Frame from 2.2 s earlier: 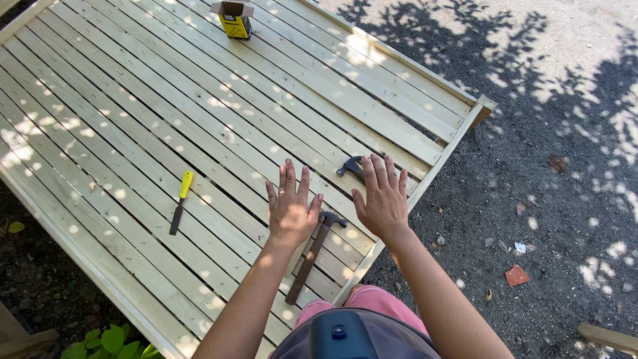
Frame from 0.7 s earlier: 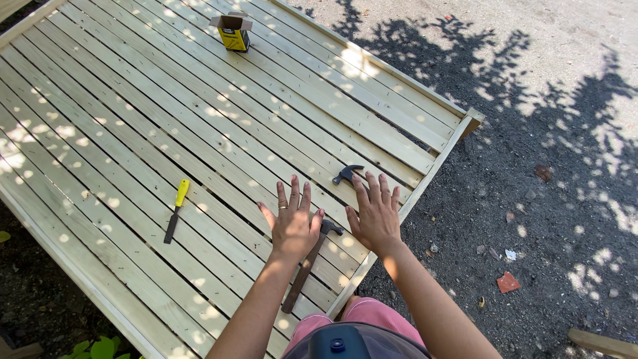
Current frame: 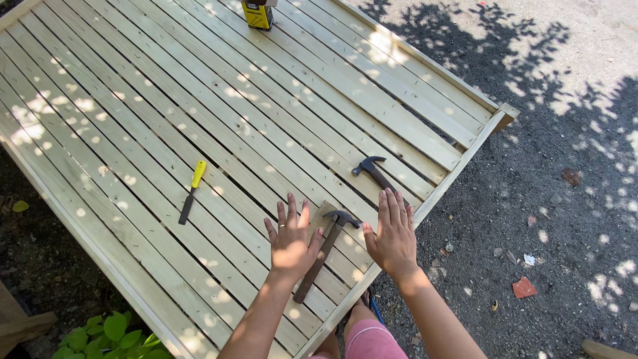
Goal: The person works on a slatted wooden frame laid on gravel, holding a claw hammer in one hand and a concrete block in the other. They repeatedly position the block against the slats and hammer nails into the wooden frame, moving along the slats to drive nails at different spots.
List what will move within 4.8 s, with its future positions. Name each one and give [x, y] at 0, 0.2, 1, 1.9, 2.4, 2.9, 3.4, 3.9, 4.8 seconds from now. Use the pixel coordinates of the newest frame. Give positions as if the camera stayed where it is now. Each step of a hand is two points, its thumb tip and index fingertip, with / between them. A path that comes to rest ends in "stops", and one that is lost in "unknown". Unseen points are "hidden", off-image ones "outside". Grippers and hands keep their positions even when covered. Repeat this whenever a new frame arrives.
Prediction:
claw hammer with long wooden handle: [323, 252] [323, 252] [307, 258] [222, 221] stops
wedge-shaped wooden block: [318, 227] [318, 227] [318, 227] [308, 247] [299, 249] [330, 220] [351, 205] [348, 216] [350, 210]
left hand: [319, 231]/[304, 202] [318, 239]/[302, 211] [307, 282]/[293, 265] [286, 257]/[276, 245] [287, 259]/[279, 250] [329, 242]/[313, 221] [345, 227]/[332, 214] [346, 249]/[334, 232] [342, 257]/[332, 237]
right hand: [366, 222]/[385, 192] [364, 230]/[376, 203] [357, 268]/[358, 256] [279, 288]/[288, 267] [288, 311]/[291, 293] [335, 277]/[340, 257] [342, 233]/[346, 235] [355, 250]/[353, 241] [387, 217]/[391, 212]

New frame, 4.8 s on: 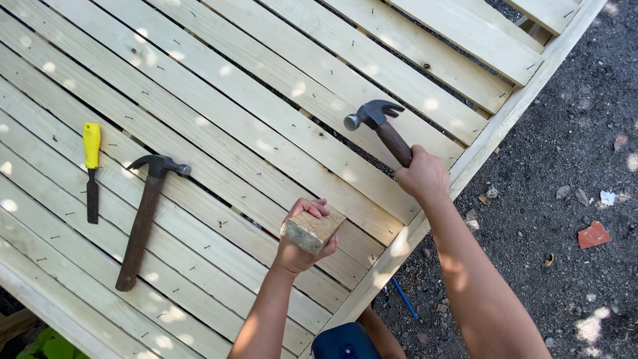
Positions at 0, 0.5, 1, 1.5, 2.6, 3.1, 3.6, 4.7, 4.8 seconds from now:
claw hammer with black head and dark handle: [395, 143] [416, 290] [384, 295] [375, 309] [389, 305] [406, 302] [423, 290] [407, 204] [408, 217]
wedge-shaped wooden block: [313, 228] [310, 228] [294, 245] [331, 257] [261, 228] [340, 219] [362, 185] [358, 188] [357, 190]
left hand: [338, 241]/[319, 216] [335, 239]/[315, 217] [319, 257]/[300, 234] [346, 276]/[333, 245] [269, 229]/[258, 214] [355, 238]/[338, 215] [374, 207]/[352, 183] [375, 205]/[344, 162] [369, 199]/[349, 166]
right hand: [403, 169]/[409, 161] [398, 300]/[402, 293] [368, 289]/[373, 284] [362, 304]/[365, 298] [372, 305]/[378, 299] [396, 294]/[403, 288] [401, 271]/[418, 256] [393, 229]/[408, 221] [394, 239]/[410, 231]

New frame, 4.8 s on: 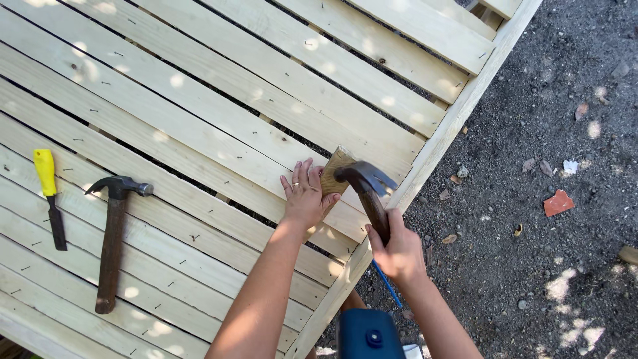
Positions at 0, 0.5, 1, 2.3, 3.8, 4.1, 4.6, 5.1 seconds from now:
claw hammer with black head and dark handle: [375, 211] [350, 247] [366, 257] [425, 274] [399, 264] [397, 264] [406, 257] [398, 253]
wedge-shaped wooden block: [331, 182] [329, 183] [325, 182] [336, 177] [342, 186] [281, 187] [342, 192] [333, 194]
left hand: [343, 191]/[321, 159] [329, 182]/[319, 173] [324, 176]/[325, 152] [355, 194]/[325, 171] [353, 205]/[324, 170] [306, 190]/[268, 180] [352, 214]/[334, 184] [350, 212]/[320, 184]
right hand: [369, 228]/[384, 219] [340, 258]/[359, 247] [355, 261]/[367, 256] [408, 264]/[408, 272] [384, 255]/[388, 261] [382, 253]/[379, 259] [396, 246]/[391, 254] [387, 243]/[383, 250]

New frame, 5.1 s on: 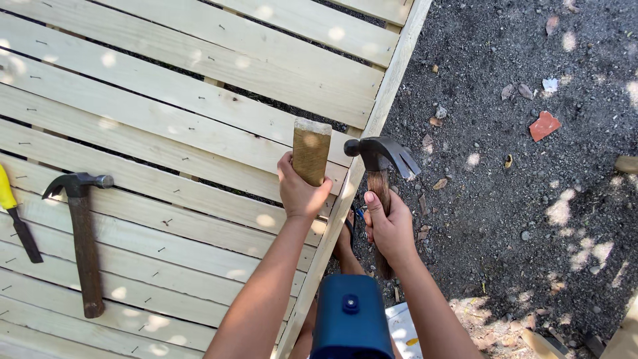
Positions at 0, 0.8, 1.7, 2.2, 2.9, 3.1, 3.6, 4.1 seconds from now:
claw hammer with black head and dark handle: [379, 197] [373, 191] [343, 134] [343, 134] [343, 134] [347, 133] [326, 229] [334, 227]
wedge-shaped wooden block: [310, 160] [297, 159] [248, 129] stops
left hand: [329, 172]/[292, 149] [316, 134]/[279, 120] [270, 227]/[269, 181] [267, 237]/[269, 188] [265, 231]/[264, 196] [267, 231]/[264, 195] [271, 228]/[271, 189] [271, 227]/[273, 192]
right hand: [369, 192]/[368, 202] [358, 198]/[365, 193] [284, 192]/[290, 160] [272, 228]/[285, 192] [286, 213]/[291, 185] [352, 167]/[372, 132] [328, 254]/[335, 245] [334, 232]/[340, 214]

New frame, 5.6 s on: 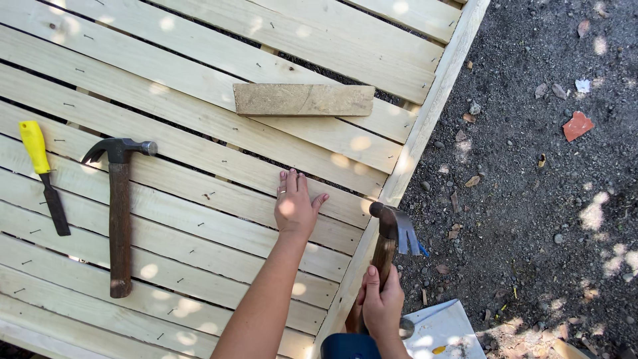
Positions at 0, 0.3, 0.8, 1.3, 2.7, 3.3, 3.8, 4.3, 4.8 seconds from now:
claw hammer with black head and dark handle: [382, 261] [361, 263] [356, 263] [345, 261] [367, 257] [390, 222] [375, 225] [394, 209] [395, 199]
wedge-shaped wooden block: [303, 100] [303, 100] [303, 100] [303, 100] [303, 100] [303, 100] [303, 100] [308, 99] [323, 110]
left hand: [329, 192]/[300, 168] [322, 193]/[319, 181] [321, 188]/[317, 184] [322, 189]/[322, 183] [317, 192]/[327, 178] [320, 170]/[327, 149] [313, 189]/[321, 156] [311, 127]/[317, 88] [322, 142]/[304, 114]
right hand: [372, 267]/[369, 271] [348, 263]/[348, 273] [342, 257]/[344, 258] [336, 251]/[337, 262] [364, 247]/[360, 257] [378, 218]/[377, 227] [366, 214]/[363, 227] [383, 198]/[380, 214] [381, 186]/[383, 201]

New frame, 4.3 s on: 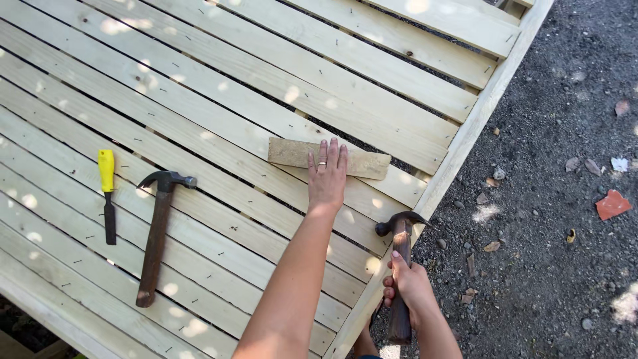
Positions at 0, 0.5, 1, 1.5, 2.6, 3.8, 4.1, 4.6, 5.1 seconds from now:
claw hammer with black head and dark handle: [401, 265] [404, 255] [412, 253] [408, 250] [405, 253] [402, 254] [405, 264] [453, 282] [411, 278]
wedge-shaped wooden block: [329, 159] [341, 173] [282, 191] [270, 204] [263, 202] [282, 222] [295, 237] [349, 205] [353, 202]
left hand: [334, 174]/[343, 141] [341, 190]/[327, 164] [311, 195]/[285, 171] [281, 204]/[260, 184] [300, 194]/[265, 179] [303, 218]/[271, 202] [320, 232]/[285, 213] [371, 206]/[342, 181] [374, 204]/[351, 181]
right hand: [393, 251]/[389, 266] [393, 239]/[394, 253] [401, 238]/[401, 250] [397, 235]/[399, 246] [391, 238]/[396, 250] [389, 242]/[394, 249] [394, 251]/[396, 258] [438, 275]/[438, 276] [392, 273]/[396, 270]

